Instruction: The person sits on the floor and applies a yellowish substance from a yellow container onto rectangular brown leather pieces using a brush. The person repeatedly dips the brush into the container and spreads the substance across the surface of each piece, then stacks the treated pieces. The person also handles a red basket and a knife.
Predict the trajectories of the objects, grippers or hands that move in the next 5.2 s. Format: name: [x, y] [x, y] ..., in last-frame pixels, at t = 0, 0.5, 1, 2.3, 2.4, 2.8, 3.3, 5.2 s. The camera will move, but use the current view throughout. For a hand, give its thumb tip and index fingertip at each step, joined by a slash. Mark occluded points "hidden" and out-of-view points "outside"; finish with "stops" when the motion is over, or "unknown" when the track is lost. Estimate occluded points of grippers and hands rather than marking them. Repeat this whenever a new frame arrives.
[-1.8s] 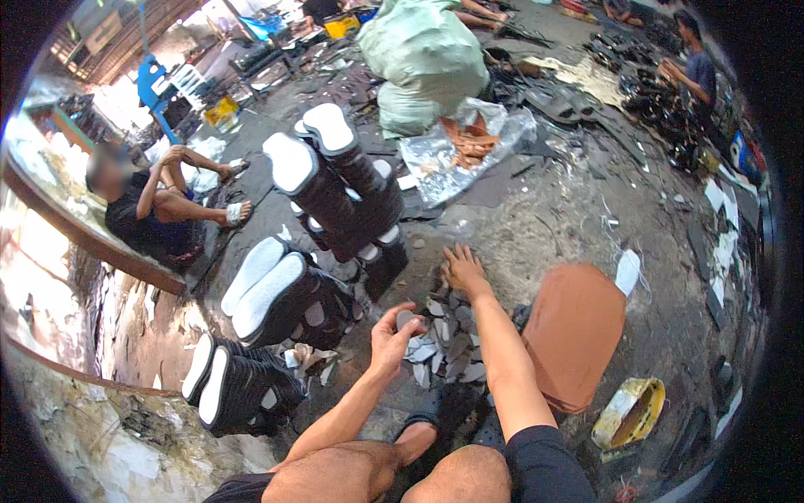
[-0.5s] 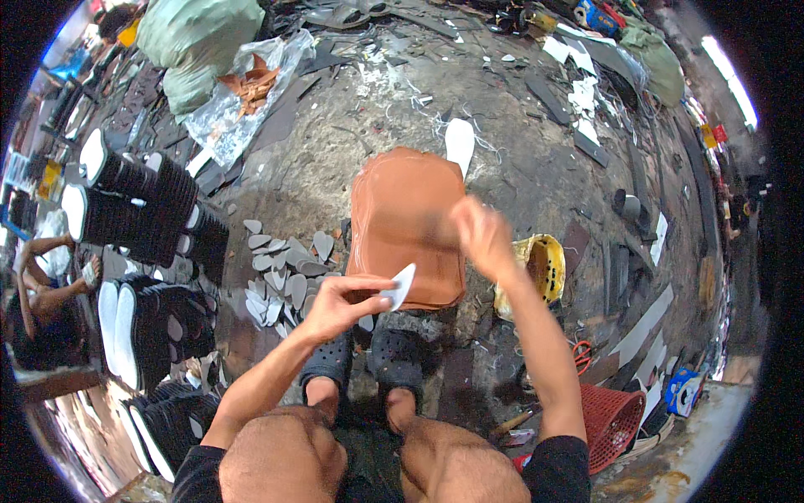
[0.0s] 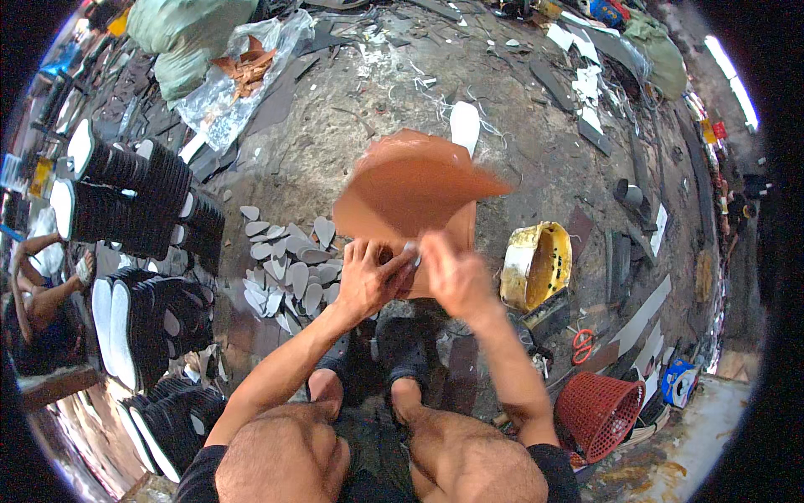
brown leather sheet: [415, 191] [410, 179] [406, 187] [427, 213] [425, 233] [395, 309] [410, 204] [455, 138]
small grey teardrop pad: hidden hidden hidden hidden hidden hidden [307, 227] [406, 253]
left hand: [405, 276]/[409, 254] [402, 272]/[409, 252] [404, 277]/[408, 258] [382, 266]/[368, 238] [379, 268]/[372, 241] [343, 299]/[359, 261] [319, 232]/[311, 223] [397, 280]/[399, 257]
right hand: [429, 246]/[432, 236] [449, 239]/[450, 236] [426, 251]/[423, 241] [451, 262]/[445, 245] [457, 267]/[445, 250] [474, 299]/[481, 268] [474, 239]/[517, 214] [485, 241]/[489, 230]

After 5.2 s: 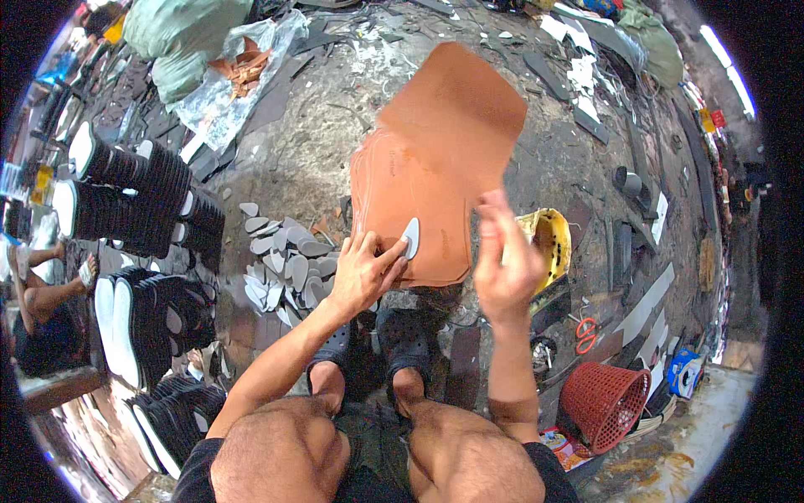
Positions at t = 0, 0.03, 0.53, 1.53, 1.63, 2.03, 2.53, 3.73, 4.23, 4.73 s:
brown leather sheet: [455, 119] [445, 126] [501, 119] [420, 164] [416, 178] [415, 180] [409, 189] [279, 118] [284, 149] [284, 149]
brown leather sheet: [410, 211] [410, 211] [410, 211] [410, 211] [410, 211] [410, 211] [410, 211] [410, 211] [410, 211] [567, 103]
left hand: [402, 265]/[403, 242] [401, 267]/[402, 242] [414, 252]/[414, 237] [405, 265]/[409, 241] [404, 262]/[409, 240] [402, 272]/[407, 251] [364, 220]/[352, 213] [251, 130]/[241, 115] [247, 189]/[228, 180] [237, 233]/[228, 228]
right hand: [488, 221]/[492, 209] [467, 227]/[474, 212] [557, 175]/[547, 171] [455, 229]/[458, 226] [436, 252]/[440, 246] [425, 246]/[430, 236] [421, 267]/[422, 248] [457, 228]/[458, 207] [418, 279]/[414, 263] [630, 142]/[625, 126]

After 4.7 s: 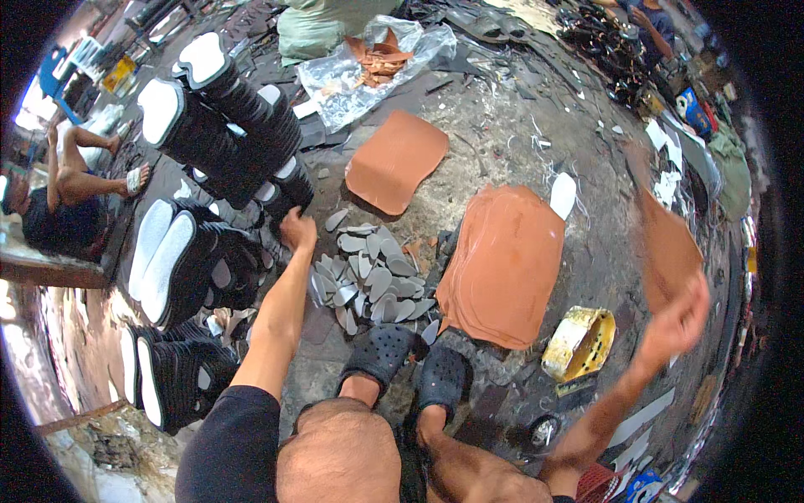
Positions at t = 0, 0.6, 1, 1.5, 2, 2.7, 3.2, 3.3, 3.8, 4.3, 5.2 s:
brown leather sheet: [666, 245] [521, 276] [521, 276] [561, 272] [505, 255] [509, 243] [501, 250] [561, 302] [512, 257] stops
small grey teardrop pad: hidden [398, 269] [452, 336] [495, 322] [493, 315] [490, 305] hidden hidden hidden hidden hidden
small grey teardrop pad: hidden hidden hidden hidden hidden hidden hidden hidden [378, 241] [461, 328] [499, 321]
left hand: [307, 217]/[298, 208] [393, 279]/[395, 258] [447, 351]/[449, 331] [483, 331]/[482, 322] [462, 319]/[475, 302] [479, 331]/[487, 317] [488, 295]/[488, 266] [480, 344]/[520, 326] [381, 271]/[393, 260] [436, 351]/[448, 338] [486, 326]/[484, 319]
right hand: [691, 288]/[692, 273] [439, 344]/[448, 317] [464, 339]/[465, 333] [584, 324]/[575, 327] [488, 324]/[498, 309] [509, 303]/[511, 297] [491, 332]/[501, 314] [563, 316]/[620, 286] [558, 302]/[584, 295] [456, 325]/[463, 311] [502, 326]/[510, 304]

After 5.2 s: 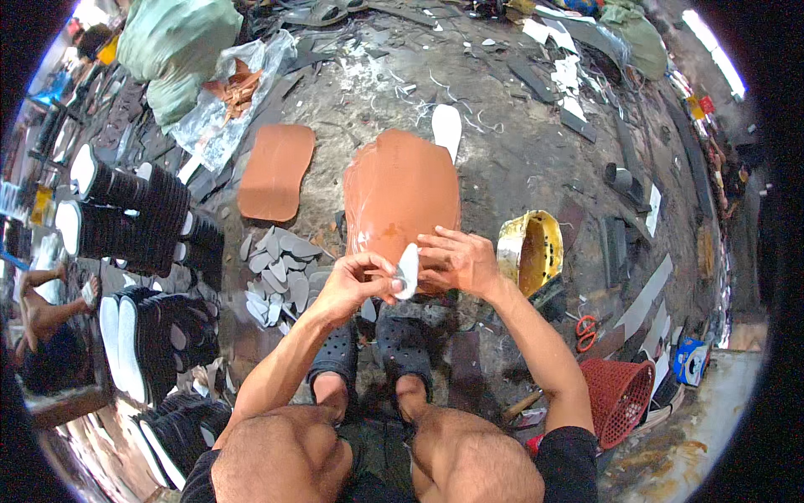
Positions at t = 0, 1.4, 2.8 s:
brown leather sheet: [402, 204] [385, 201] [271, 171]
left hand: [396, 283]/[391, 276] [393, 275]/[397, 254] [254, 190]/[252, 185]
right hand: [424, 275]/[423, 252] [414, 258]/[410, 246] [405, 287]/[405, 271]

